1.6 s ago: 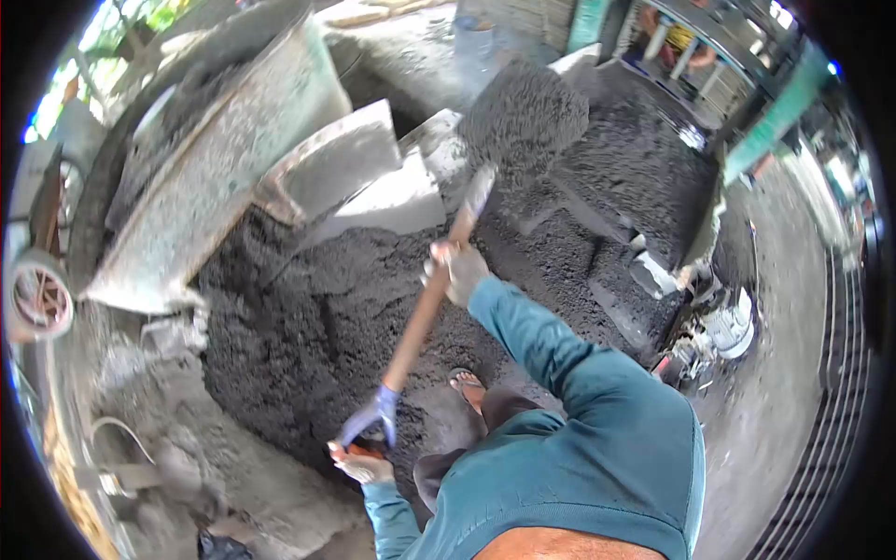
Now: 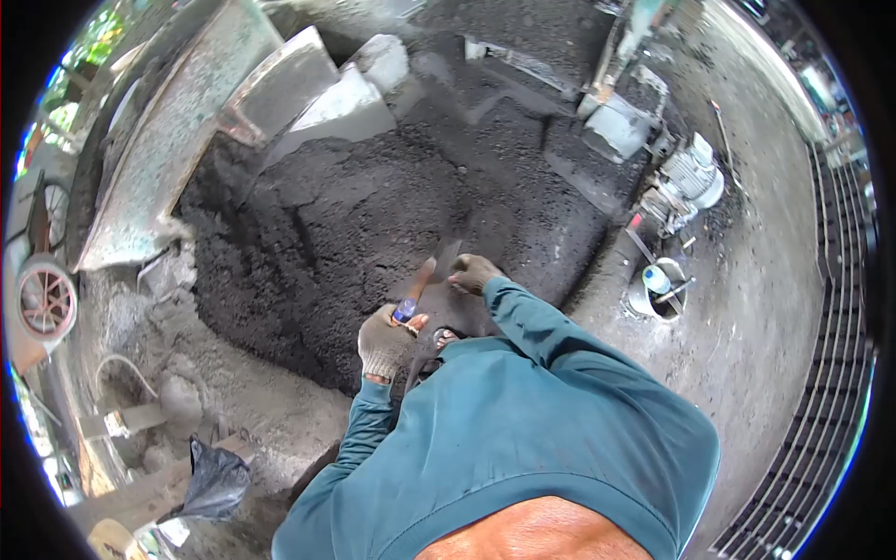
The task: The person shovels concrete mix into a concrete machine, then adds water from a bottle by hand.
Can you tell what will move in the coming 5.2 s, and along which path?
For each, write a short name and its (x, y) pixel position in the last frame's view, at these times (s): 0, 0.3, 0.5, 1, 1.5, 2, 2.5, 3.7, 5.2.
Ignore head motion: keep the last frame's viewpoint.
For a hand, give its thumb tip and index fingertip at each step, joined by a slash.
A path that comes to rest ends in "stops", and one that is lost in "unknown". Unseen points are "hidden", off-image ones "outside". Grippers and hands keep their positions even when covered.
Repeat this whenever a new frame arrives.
shovel with wooden shaft and blue D-grip: (423, 277) (453, 268) (474, 236) (507, 229) (546, 216) (570, 234) (538, 246) (506, 249) (463, 264)
clear plastic bottle with blue cap: (655, 279) (655, 279) (655, 279) (655, 279) (655, 279) (658, 278) (675, 281) (576, 217) (569, 163)
left hand: (425, 318)/(406, 323) (462, 272)/(449, 279) (488, 206)/(480, 214) (525, 177)/(514, 191) (523, 187)/(520, 200) (573, 273)/(567, 288) (545, 257)/(531, 265) (573, 236)/(578, 243) (472, 266)/(473, 270)
right hand: (451, 278)/(452, 268) (597, 337)/(599, 333) (597, 396)/(599, 395) (548, 413)/(549, 413) (646, 292)/(654, 295) (649, 267)/(650, 278) (693, 274)/(701, 274) (578, 225)/(582, 198) (560, 152)/(570, 141)

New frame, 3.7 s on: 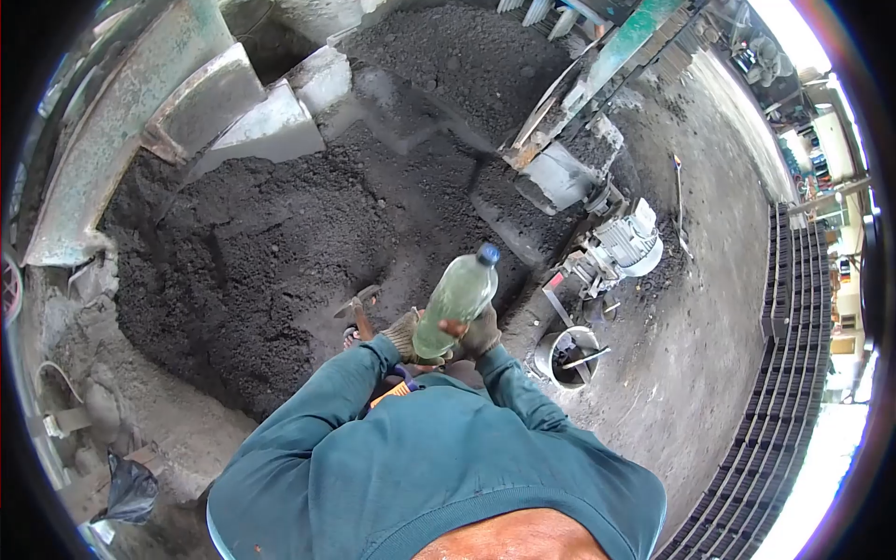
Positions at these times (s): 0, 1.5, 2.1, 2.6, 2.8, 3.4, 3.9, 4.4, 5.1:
shovel with wooden shaft and blue D-grip: (368, 332) (340, 327) (267, 381) (266, 387) (266, 382) (275, 378) (280, 375) (331, 360) (414, 324)
clear plastic bottle with blue cap: (456, 301) (477, 225) (378, 267) (426, 241) (450, 257) (374, 303) (405, 306) (556, 349) (572, 329)
left hand: (442, 328)/(452, 331) (347, 332)/(350, 333) (269, 382)/(275, 387) (262, 389)/(268, 394) (258, 383)/(264, 391) (273, 375)/(276, 384) (270, 371)/(274, 384) (319, 343)/(325, 352) (405, 326)/(398, 330)
right hand: (441, 325)/(458, 288) (461, 218)/(478, 204) (356, 263)/(373, 250) (402, 234)/(426, 225) (430, 248)/(454, 241) (359, 303)/(372, 288) (399, 318)/(412, 291) (557, 346)/(575, 349) (582, 337)/(587, 340)

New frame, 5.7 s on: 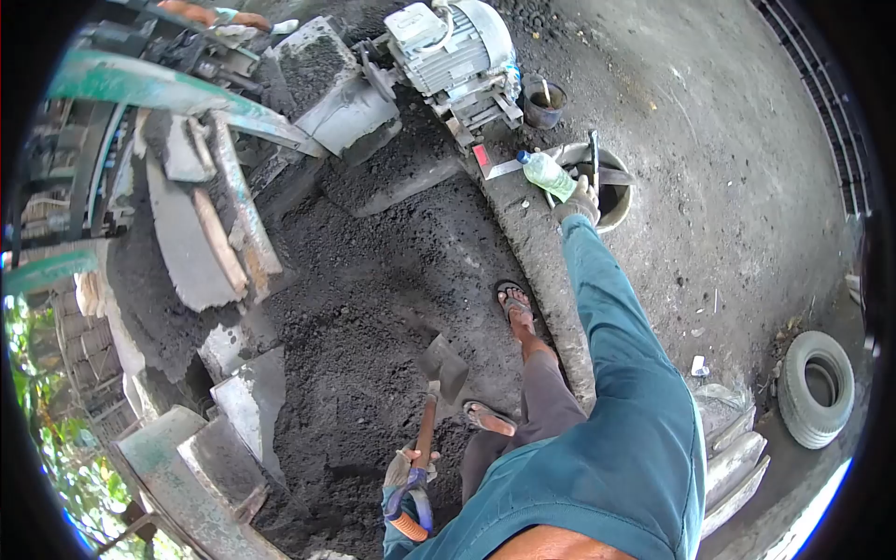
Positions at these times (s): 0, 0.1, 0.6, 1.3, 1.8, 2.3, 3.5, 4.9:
shovel with wooden shaft and blue D-grip: (424, 434) (420, 438) (371, 501) (410, 447) (456, 391) (424, 419) (272, 460) (245, 437)
left hand: (415, 459)/(429, 452) (411, 459)/(421, 452) (393, 466)/(399, 453) (417, 439)/(420, 437) (460, 380)/(463, 384) (425, 410)/(431, 413) (240, 469)/(253, 464) (204, 433)/(208, 440)
right hand: (564, 200)/(585, 177) (554, 221)/(573, 196) (358, 551)/(342, 516) (519, 465)/(521, 457) (544, 413)/(546, 409) (542, 408)/(542, 406) (451, 522)/(450, 517) (447, 527)/(450, 519)

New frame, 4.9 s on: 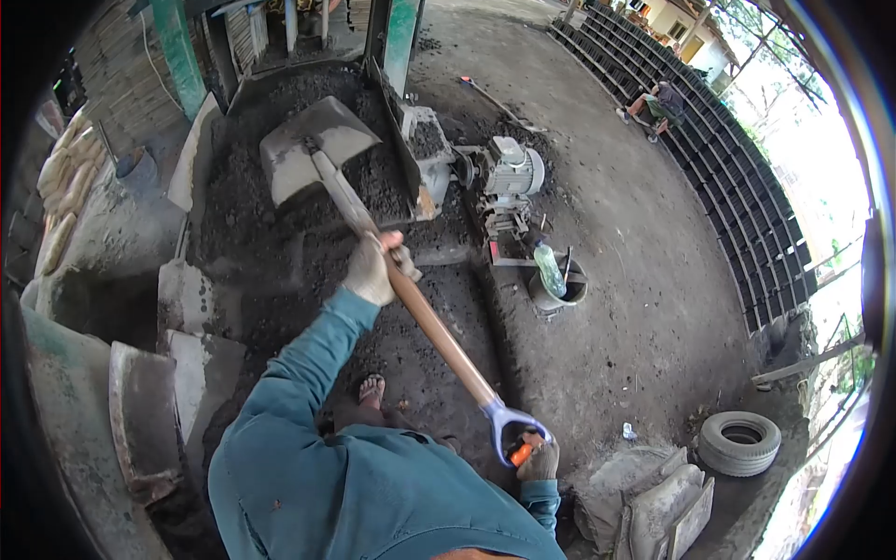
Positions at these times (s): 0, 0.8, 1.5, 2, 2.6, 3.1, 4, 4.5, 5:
shovel with wooden shaft and blue D-grip: (399, 280) (391, 254) (480, 228) (323, 151) (380, 169) (412, 392) (490, 487) (474, 553) (585, 508)
left hand: (398, 236)/(391, 246) (390, 210)/(386, 216) (423, 177)/(453, 196) (288, 179)/(360, 157) (334, 124)/(338, 134) (360, 396)/(370, 398) (455, 527)/(455, 518) outside (689, 487)/(676, 478)
right hand: (529, 437)/(530, 429) (489, 429)/(488, 424) (734, 375)/(749, 354) unknown

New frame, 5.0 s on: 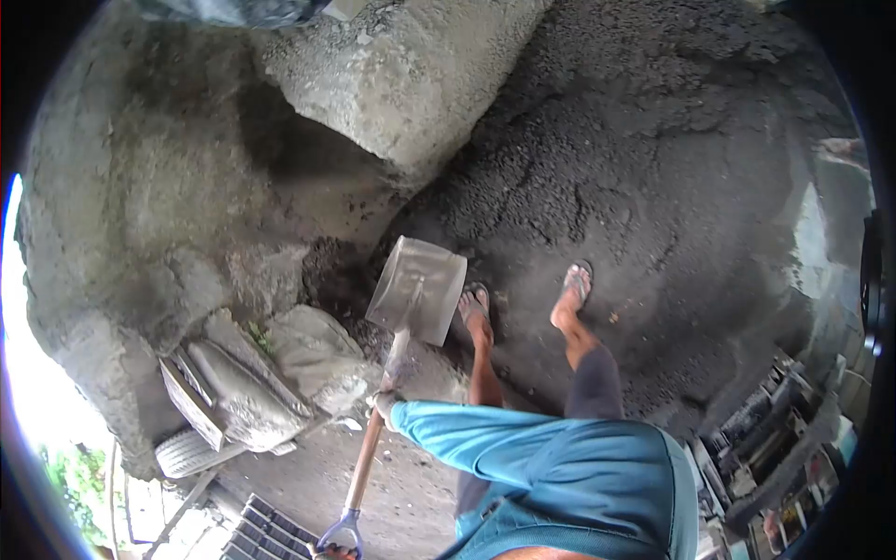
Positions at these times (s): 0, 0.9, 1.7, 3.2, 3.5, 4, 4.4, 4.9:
shovel with wooden shaft and blue D-grip: (381, 409) (659, 350) (812, 458) (437, 280) (488, 312) (763, 401) hidden (767, 457)
left hand: (304, 538)/(327, 528) (472, 348)/(484, 364) (757, 482)/(751, 462) (350, 374)/(362, 378) (373, 404)/(386, 405) (670, 356)/(643, 369) unknown
right hand: (390, 367)/(388, 374) (691, 324)/(692, 325) unknown

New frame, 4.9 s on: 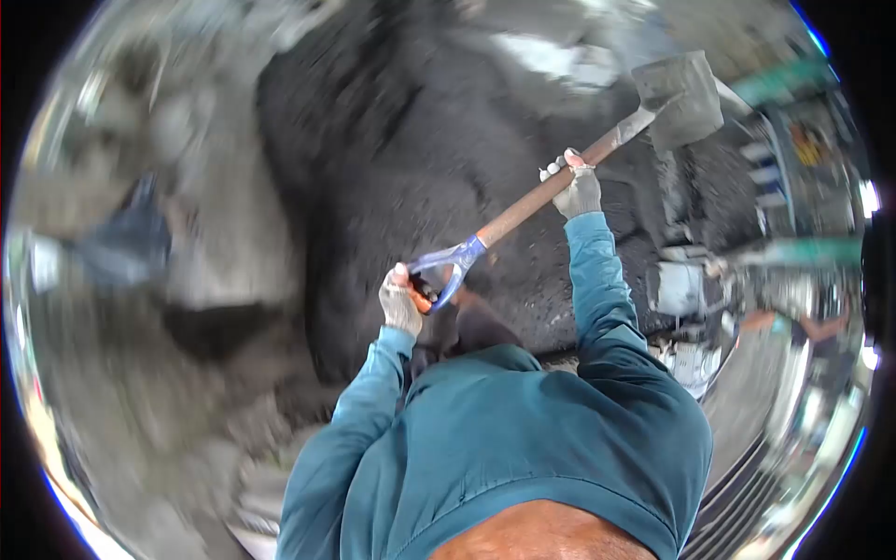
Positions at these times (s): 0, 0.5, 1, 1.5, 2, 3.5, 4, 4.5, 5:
shovel with wooden shaft and blue D-grip: (557, 183) (384, 398) (381, 303) (462, 257) (694, 58) (558, 125) (566, 117) (540, 111) (569, 100)
left hand: (398, 265)/(410, 282) (369, 514)/(387, 517) (357, 398)/(363, 402) (364, 362)/(379, 361) (643, 26)/(620, 12) (538, 107)/(536, 116) (556, 94)/(551, 104) (512, 77)/(506, 87) (557, 55)/(551, 65)
right hand: (565, 155)/(566, 156) (372, 391)/(374, 389) (370, 291)/(372, 291) (451, 245)/(458, 243) (704, 60)/(705, 63) (727, 211)/(733, 216) (730, 169)/(736, 174) (748, 218)/(752, 225) (741, 226)/(744, 228)

